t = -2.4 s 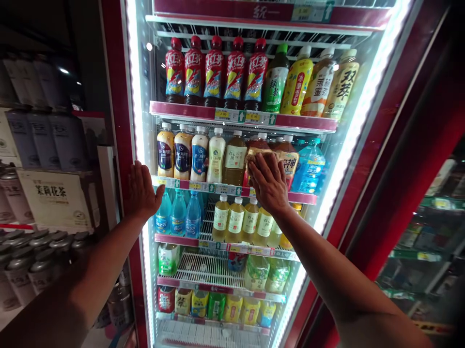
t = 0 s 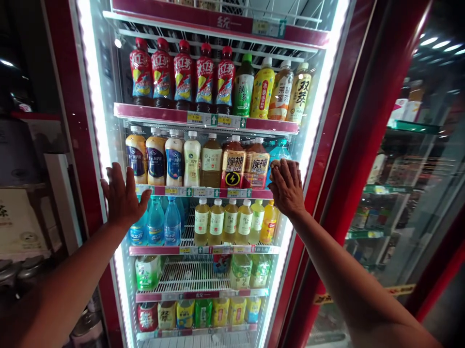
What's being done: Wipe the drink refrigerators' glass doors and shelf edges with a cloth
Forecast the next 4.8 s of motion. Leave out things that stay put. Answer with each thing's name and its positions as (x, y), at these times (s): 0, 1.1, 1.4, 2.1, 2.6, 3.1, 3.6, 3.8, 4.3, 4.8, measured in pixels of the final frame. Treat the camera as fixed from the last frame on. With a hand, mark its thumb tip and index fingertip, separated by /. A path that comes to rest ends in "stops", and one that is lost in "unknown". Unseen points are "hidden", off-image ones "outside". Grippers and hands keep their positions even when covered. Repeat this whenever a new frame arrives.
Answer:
small brown cleaning cloth: (285, 174) (296, 161) (295, 154) (285, 153) (270, 150) (255, 150) (245, 147) (229, 150) (217, 148) (200, 142)
right hand: (272, 183)/(278, 166) (282, 169)/(285, 149) (281, 164)/(285, 144) (270, 164)/(273, 144) (258, 160)/(259, 139) (244, 158)/(240, 139) (232, 156)/(229, 137) (221, 160)/(215, 140) (208, 157)/(200, 139) (191, 156)/(180, 136)

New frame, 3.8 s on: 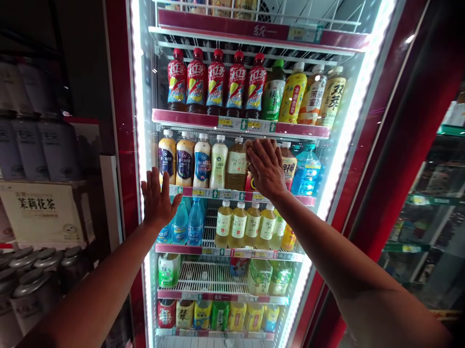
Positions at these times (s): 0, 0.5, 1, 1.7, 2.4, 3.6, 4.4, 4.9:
small brown cleaning cloth: (262, 155) (250, 152) (234, 146) (206, 145) (178, 149) (170, 146) (173, 136) (149, 137)
left hand: (182, 195)/(166, 173) (180, 198)/(166, 174) (179, 198)/(166, 175) (177, 199)/(166, 175) (176, 200)/(167, 180) (173, 203)/(163, 179) (167, 182)/(155, 161) (168, 178)/(148, 155)
right hand: (252, 164)/(249, 145) (240, 161)/(233, 143) (224, 159)/(216, 140) (195, 157)/(184, 141) (170, 156)/(153, 142) (158, 154)/(146, 140) (161, 145)/(148, 131) (145, 144)/(127, 134)

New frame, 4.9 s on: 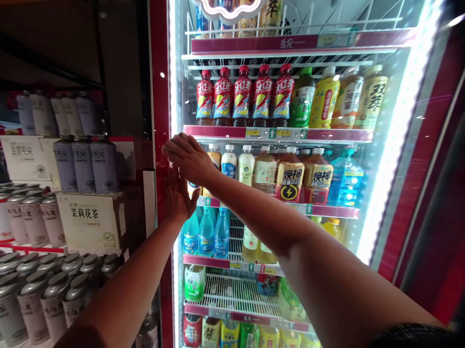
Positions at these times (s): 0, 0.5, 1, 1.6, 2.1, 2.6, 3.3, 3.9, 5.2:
small brown cleaning cloth: (183, 152) (204, 149) (220, 150) (246, 158) (255, 154) (266, 166) (289, 163) (311, 162) (337, 170)
right hand: (180, 159)/(164, 150) (194, 159)/(179, 148) (213, 161)/(201, 149) (234, 168)/(223, 155) (247, 166)/(236, 151) (259, 176)/(247, 162) (280, 172)/(270, 158) (295, 176)/(287, 158) (321, 181)/(320, 161)

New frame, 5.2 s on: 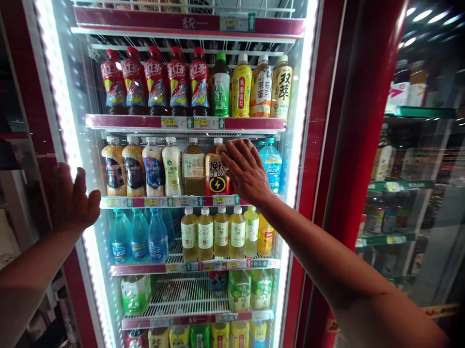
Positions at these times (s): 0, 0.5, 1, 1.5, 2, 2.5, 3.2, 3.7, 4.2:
small brown cleaning cloth: (239, 158) (240, 160) (261, 155) (265, 157) (277, 161) (291, 153) (291, 143) (285, 135) (259, 141)
left hand: (103, 193)/(81, 169) (164, 177)/(162, 153) (188, 175)/(184, 149) stops
right hand: (230, 170)/(221, 148) (230, 170)/(221, 149) (245, 168)/(242, 145) (252, 170)/(251, 148) (264, 170)/(268, 148) (274, 163)/(277, 140) (277, 150)/(274, 128) (271, 146)/(269, 121) (249, 148)/(245, 127)

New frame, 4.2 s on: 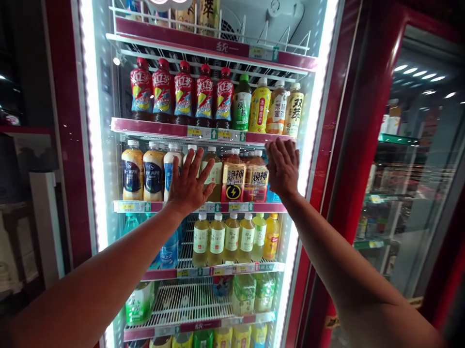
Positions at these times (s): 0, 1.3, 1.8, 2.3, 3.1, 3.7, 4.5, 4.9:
small brown cleaning cloth: (281, 157) (234, 162) (229, 159) (227, 147) (194, 149) (179, 153) (153, 143) (139, 135)
right hand: (271, 162)/(270, 143) (227, 169)/(219, 152) (218, 166)/(210, 147) (215, 158)/(207, 138) (183, 160)/(173, 140) (167, 161)/(156, 143) (140, 154)/(122, 138) (128, 144)/(105, 131)

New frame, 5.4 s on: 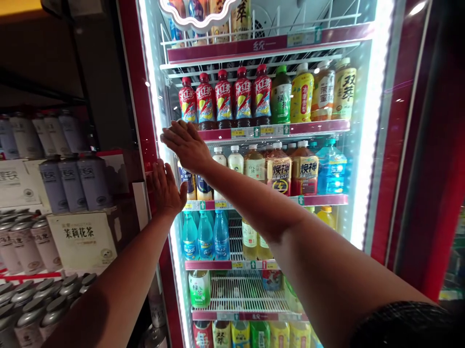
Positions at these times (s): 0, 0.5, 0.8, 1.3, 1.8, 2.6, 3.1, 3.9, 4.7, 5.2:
small brown cleaning cloth: (182, 139) (177, 147) (184, 149) (214, 144) (229, 142) (260, 146) (276, 151) (307, 142) (335, 138) (340, 145)
left hand: (186, 182)/(167, 163) (185, 183)/(166, 164) (185, 182)/(167, 163) (185, 182)/(167, 163) (185, 183)/(166, 163) (186, 182)/(176, 164) (202, 171)/(187, 153) (219, 165)/(205, 142) stops
right hand: (179, 147)/(161, 140) (172, 153)/(155, 149) (182, 154)/(165, 146) (204, 154)/(190, 141) (222, 154)/(210, 139) (252, 157)/(241, 140) (264, 160)/(253, 145) (289, 153)/(282, 135) (318, 150)/(311, 131) (327, 156)/(320, 137)

